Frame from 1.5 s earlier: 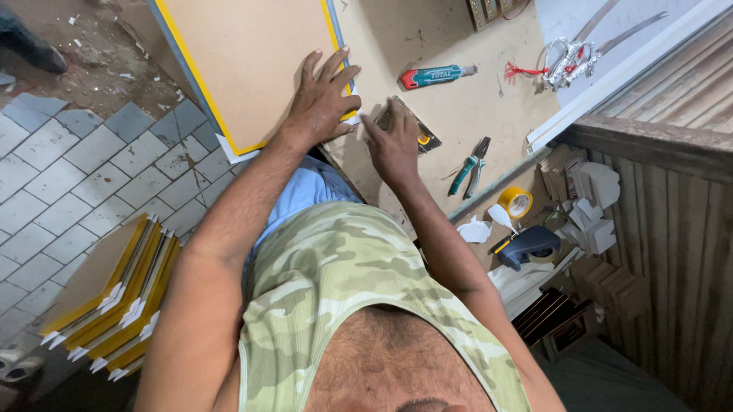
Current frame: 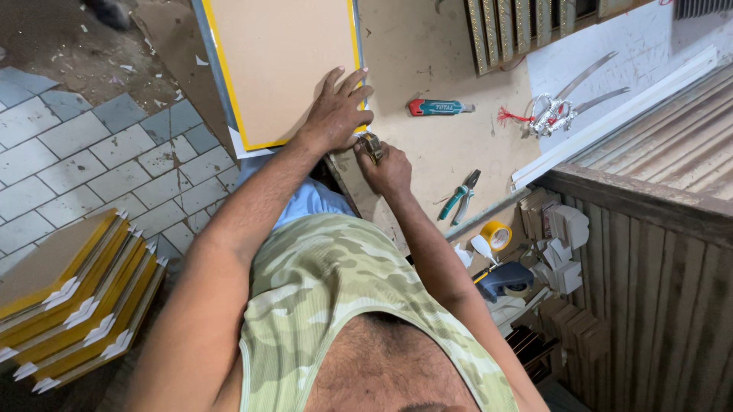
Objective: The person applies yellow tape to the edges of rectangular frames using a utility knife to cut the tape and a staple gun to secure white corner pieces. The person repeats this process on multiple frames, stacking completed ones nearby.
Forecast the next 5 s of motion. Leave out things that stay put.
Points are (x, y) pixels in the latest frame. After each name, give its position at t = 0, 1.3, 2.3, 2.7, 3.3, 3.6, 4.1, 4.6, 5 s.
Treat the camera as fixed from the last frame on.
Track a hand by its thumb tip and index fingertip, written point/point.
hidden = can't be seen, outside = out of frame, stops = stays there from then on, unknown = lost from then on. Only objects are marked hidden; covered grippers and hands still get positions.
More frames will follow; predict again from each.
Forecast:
yellow-taped picture frame with white corners: (284, 55) (246, 75) outside outside outside outside outside outside outside
metal staple gun with yellow grip: (372, 147) hidden (415, 146) stops
left hand: (354, 138)/(361, 125) (194, 156)/(196, 123) outside outside outside outside outside outside outside
right hand: (355, 148)/(373, 155) (350, 101)/(328, 102) outside outside/(12, 206) (23, 229)/(52, 220) outside (188, 251)/(199, 237) (213, 275)/(227, 264) (193, 262)/(207, 251)

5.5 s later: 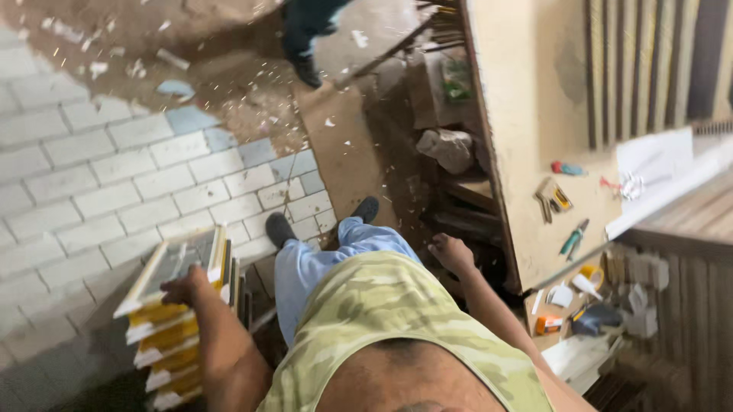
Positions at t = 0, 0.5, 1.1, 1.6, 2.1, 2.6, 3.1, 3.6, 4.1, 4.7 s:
roll of yellow tape: hidden hidden hidden outside outside (727, 61) (590, 104) (469, 130) (512, 104) (447, 127)
gold picture frame with brown backing: outside outside outside outside outside outside outside outside outside (604, 40)
left hand: (192, 262)/(162, 284) (321, 178)/(304, 171) (542, 16)/outside outside (697, 14)/outside (673, 89)/(687, 70) (577, 99)/(565, 106) (457, 122)/(448, 131) (462, 107)/(455, 114) (414, 129)/(408, 137)
right hand: (430, 249)/(436, 240) (526, 216)/(529, 213) (524, 214)/(531, 216) (559, 169)/(556, 178) (709, 16)/outside (713, 82)/(732, 74) unknown

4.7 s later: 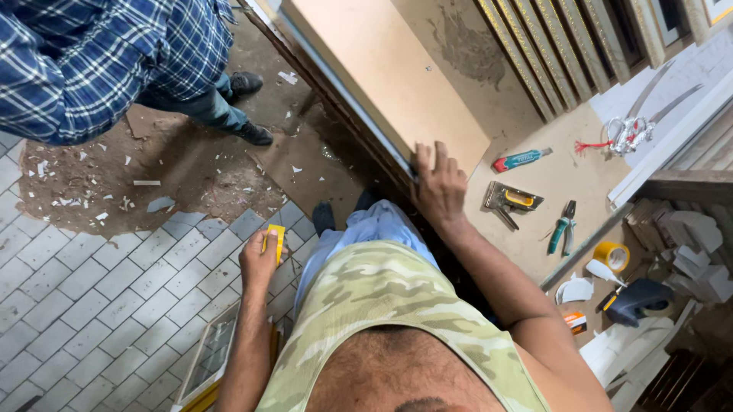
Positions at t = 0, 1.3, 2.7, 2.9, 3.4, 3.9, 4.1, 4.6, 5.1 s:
roll of yellow tape: (273, 245) (442, 213) (394, 224) (395, 223) (395, 227) (392, 224) (391, 220) (392, 223) (397, 219)
gold picture frame with brown backing: (384, 71) (413, 140) stops
teal and red utility knife: (520, 159) (520, 159) (520, 159) (520, 159) (520, 159) (520, 159) (518, 157) (485, 166) (420, 215)
left hand: (274, 230)/(279, 234) (453, 203)/(449, 202) (403, 208)/(397, 211) stops
right hand: (414, 170)/(423, 147) (454, 200)/(454, 194) (478, 142)/(481, 140) (477, 142)/(479, 140) (440, 185)/(443, 159) (519, 141)/(544, 125) (520, 149)/(552, 149) (482, 166)/(477, 163) (418, 220)/(423, 212)

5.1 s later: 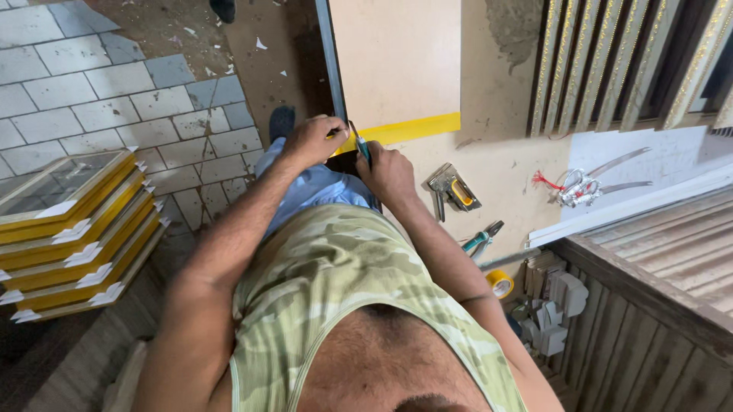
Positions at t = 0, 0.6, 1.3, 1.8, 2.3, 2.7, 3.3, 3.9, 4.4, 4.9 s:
roll of yellow tape: (337, 142) (337, 137) (328, 93) (365, 82) (359, 84) (351, 88) stops
teal and red utility knife: (363, 150) (366, 171) (499, 141) stops
left hand: (348, 131)/(344, 132) (344, 128)/(343, 128) (352, 113)/(346, 95) (388, 133)/(390, 98) (376, 134)/(384, 101) (359, 124)/(374, 107) (359, 128)/(379, 107) (359, 126)/(374, 109) (352, 125)/(379, 103) (367, 130)/(378, 99)
right hand: (358, 155)/(369, 150) (365, 170)/(372, 170) (449, 116)/(453, 98) (397, 138)/(390, 107) (410, 129)/(400, 103) (440, 114)/(430, 93) (441, 123)/(441, 91) (439, 125)/(435, 97) (389, 136)/(397, 109) (411, 123)/(412, 95)

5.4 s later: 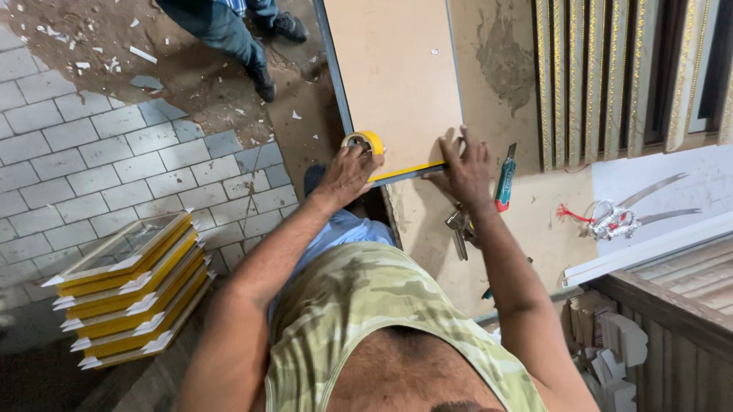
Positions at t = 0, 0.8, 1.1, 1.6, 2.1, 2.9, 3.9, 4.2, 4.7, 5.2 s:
left hand: (370, 184)/(384, 159) (364, 175)/(383, 155) (364, 169)/(384, 152) (373, 189)/(380, 153) (368, 181)/(383, 151) (370, 182)/(377, 152) (377, 185)/(385, 151) (375, 186)/(383, 151) (371, 186)/(382, 150) (371, 182)/(385, 149)
right hand: (424, 177)/(441, 140) (456, 162)/(463, 138) (376, 208)/(383, 170) (380, 204)/(406, 161) (428, 184)/(462, 148) (362, 213)/(378, 168) (374, 210)/(390, 170) (423, 178)/(455, 143) (378, 207)/(398, 164) (381, 210)/(398, 167)

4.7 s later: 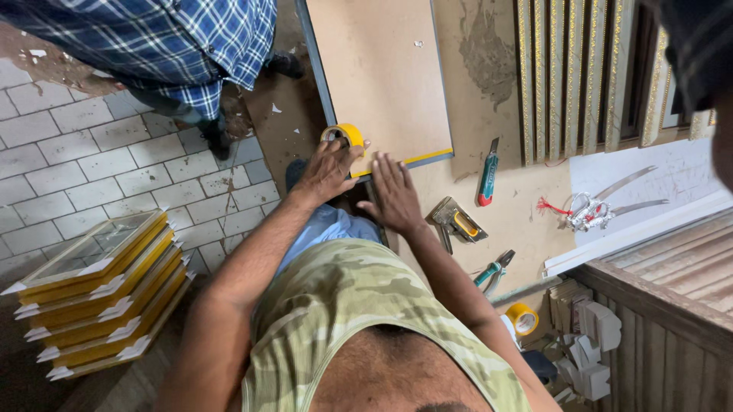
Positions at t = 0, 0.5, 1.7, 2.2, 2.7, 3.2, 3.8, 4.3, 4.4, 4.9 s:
right hand: (360, 203)/(380, 159) (363, 206)/(380, 162) (416, 159)/(412, 138) (408, 172)/(410, 141) (375, 178)/(367, 156) (440, 155)/(442, 129) (373, 179)/(375, 149) (442, 157)/(444, 135) (440, 158)/(447, 133) (369, 177)/(366, 156)

